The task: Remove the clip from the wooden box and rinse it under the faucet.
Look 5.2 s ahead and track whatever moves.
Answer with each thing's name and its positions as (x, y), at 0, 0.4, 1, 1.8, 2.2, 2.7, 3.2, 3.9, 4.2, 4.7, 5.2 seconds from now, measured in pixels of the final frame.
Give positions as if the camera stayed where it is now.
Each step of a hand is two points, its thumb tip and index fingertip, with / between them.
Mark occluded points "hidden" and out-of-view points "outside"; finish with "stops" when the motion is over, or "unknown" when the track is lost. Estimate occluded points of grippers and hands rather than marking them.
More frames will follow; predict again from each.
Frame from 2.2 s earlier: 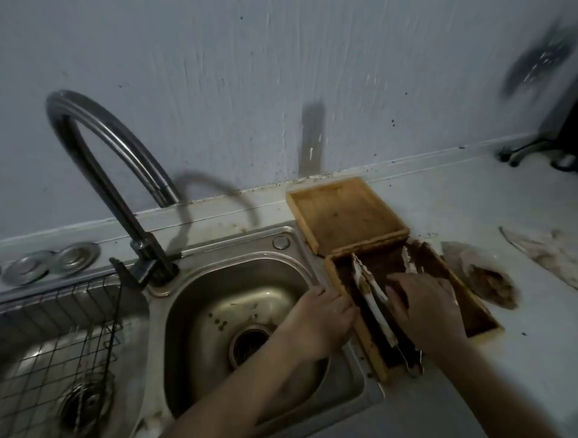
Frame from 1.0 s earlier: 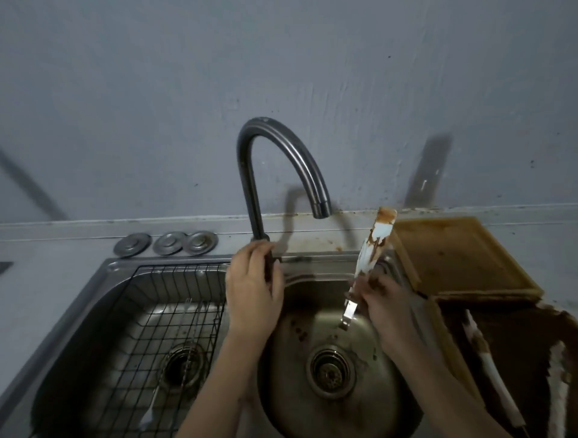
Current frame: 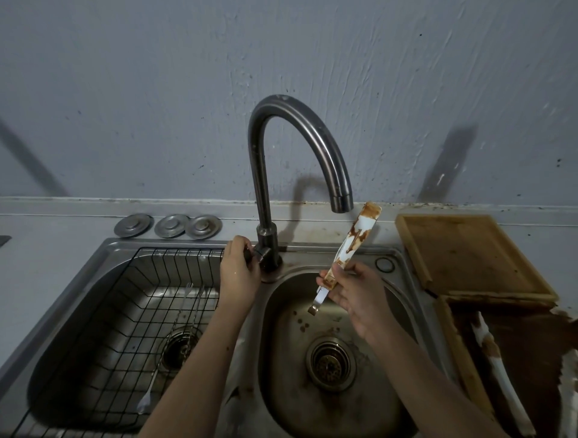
white tongs with metal hinge: (346, 254) (344, 254) (346, 254) (344, 255) (343, 256) (336, 265) (336, 269) (351, 263) (352, 265) (328, 267) (315, 288)
left hand: (251, 258)/(252, 252) (249, 259)/(247, 256) (249, 260)/(247, 257) (249, 260)/(248, 258) (249, 261)/(247, 258) (307, 296)/(311, 301) (306, 303)/(311, 316) (318, 296)/(325, 309) (325, 279)/(320, 307) (323, 310)/(328, 320) (323, 281)/(331, 290)
right hand: (331, 267)/(328, 264) (329, 266)/(327, 263) (330, 267)/(328, 264) (327, 268)/(325, 266) (329, 269)/(325, 267) (323, 270)/(315, 272) (314, 291)/(311, 280) (326, 281)/(319, 281) (325, 281)/(324, 283) (320, 285)/(314, 285) (329, 284)/(335, 310)

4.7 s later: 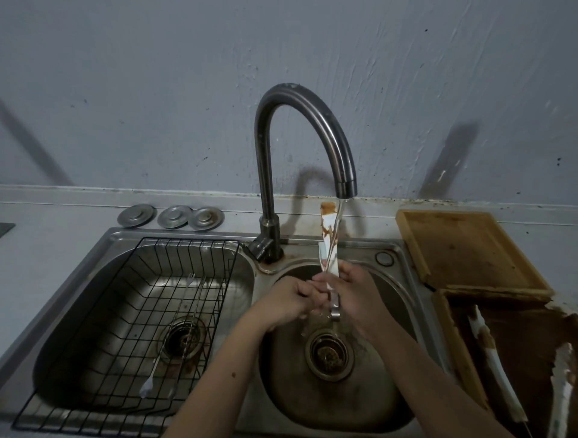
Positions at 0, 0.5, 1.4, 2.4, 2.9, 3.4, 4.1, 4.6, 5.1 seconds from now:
white tongs with metal hinge: (330, 257) (316, 279) (333, 282) (334, 297) (346, 301) (338, 300) (353, 281) (365, 274) (367, 281)
left hand: (325, 299)/(329, 309) (324, 271)/(332, 280) (342, 284)/(349, 293) (322, 278)/(353, 310) (299, 289)/(320, 309) (319, 290)/(308, 299) (311, 288)/(318, 286) (325, 287)/(328, 265) (324, 293)/(322, 272)
right hand: (322, 275)/(316, 275) (330, 275)/(336, 299) (345, 276)/(355, 299) (353, 292)/(363, 316) (368, 297)/(380, 322) (358, 289)/(369, 306) (382, 293)/(387, 270) (391, 285)/(391, 287) (400, 285)/(398, 285)

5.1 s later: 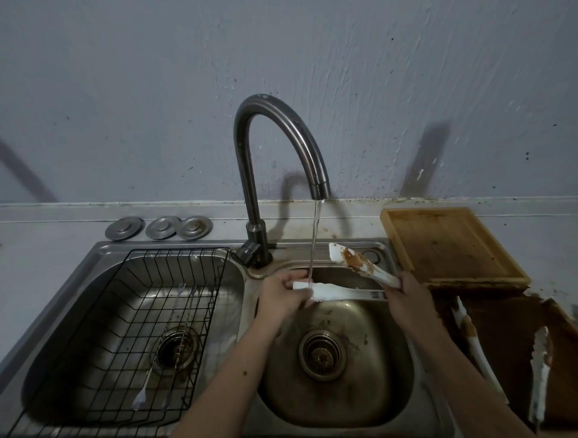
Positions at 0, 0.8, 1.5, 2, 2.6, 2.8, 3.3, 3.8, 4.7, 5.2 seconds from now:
white tongs with metal hinge: (352, 279) (351, 280) (324, 293) (313, 270) (311, 300) (324, 303) (338, 300) (325, 294) (329, 304) (325, 303)
left hand: (311, 294)/(309, 274) (318, 287)/(317, 289) (283, 275)/(282, 259) (324, 293)/(334, 281) (288, 281)/(298, 287) (331, 298)/(331, 301) (307, 296)/(313, 280) (310, 264)/(311, 266) (289, 261)/(294, 264) (293, 269)/(304, 266)
right hand: (384, 282)/(383, 282) (378, 283)/(373, 282) (338, 321)/(335, 324) (316, 283)/(310, 292) (317, 286)/(332, 316) (328, 292)/(340, 318) (354, 294)/(370, 323) (328, 295)/(338, 314) (334, 296)/(350, 308) (340, 332)/(325, 285)

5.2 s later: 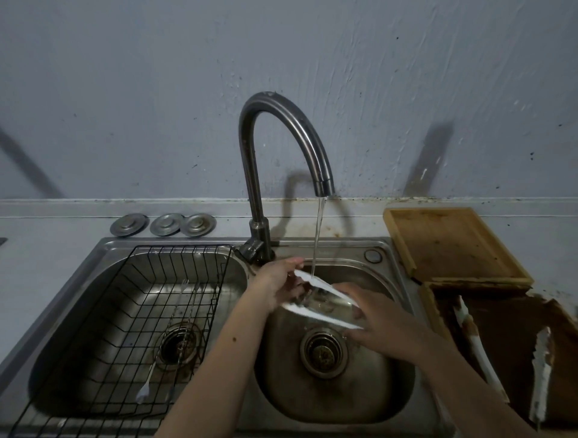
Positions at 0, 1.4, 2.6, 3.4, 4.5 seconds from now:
white tongs with metal hinge: (327, 301) (303, 265) (301, 272) (326, 283) (329, 336)
left hand: (296, 267)/(306, 264) (292, 284)/(309, 284) (258, 251)/(278, 267) (243, 248)/(237, 247) (249, 253)/(238, 242)
right hand: (342, 329)/(327, 283) (296, 240)/(300, 230) (307, 274)/(316, 281) (330, 274)/(321, 304) (323, 327)/(336, 327)

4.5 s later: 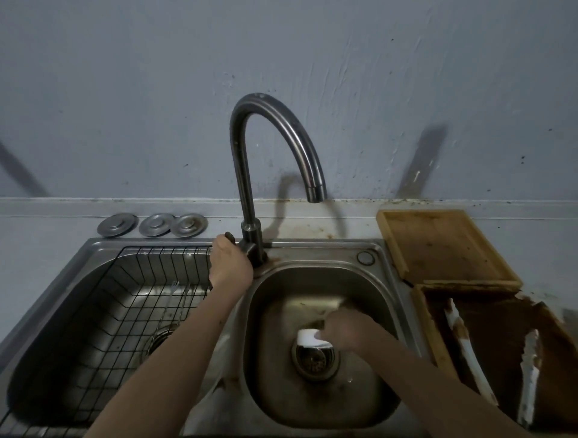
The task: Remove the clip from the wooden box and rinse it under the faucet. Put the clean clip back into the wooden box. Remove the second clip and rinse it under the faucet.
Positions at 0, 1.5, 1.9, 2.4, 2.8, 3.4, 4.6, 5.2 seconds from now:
white tongs with metal hinge: (321, 340) (437, 249) stops
white tongs with metal hinge: (501, 367) (501, 367) (501, 367) (504, 359) (434, 253) (333, 259) (335, 256) (330, 263)
left hand: (241, 254)/(230, 244) (398, 291)/(411, 268) (406, 350)/(453, 334) (403, 354)/(450, 331) (361, 270)/(376, 238) (250, 244)/(223, 222) (230, 245)/(231, 248) (275, 280)/(286, 271)
right hand: (316, 330)/(328, 330) (471, 239)/(480, 225) (476, 326)/(481, 338) (478, 339)/(483, 354) (426, 255)/(414, 254) (330, 261)/(322, 260) (325, 267)/(323, 253) (313, 272)/(313, 262)

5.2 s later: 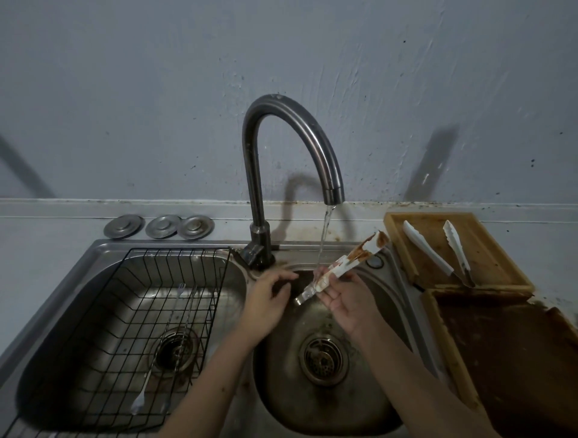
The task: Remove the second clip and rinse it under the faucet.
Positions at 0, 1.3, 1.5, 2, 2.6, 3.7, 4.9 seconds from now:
white tongs with metal hinge: (341, 267) (355, 278) (351, 273) (337, 272) (322, 275) (323, 259) (326, 298)
left hand: (285, 283)/(296, 275) (329, 281)/(334, 271) (308, 259)/(320, 273) (308, 295)/(303, 310) (309, 308)/(310, 320) (304, 288)/(314, 293) (312, 287)/(331, 310)
right hand: (323, 276)/(323, 266) (351, 265)/(345, 256) (338, 261)/(334, 254) (310, 296)/(320, 272) (308, 299)/(308, 283) (325, 277)/(322, 273) (343, 299)/(346, 314)

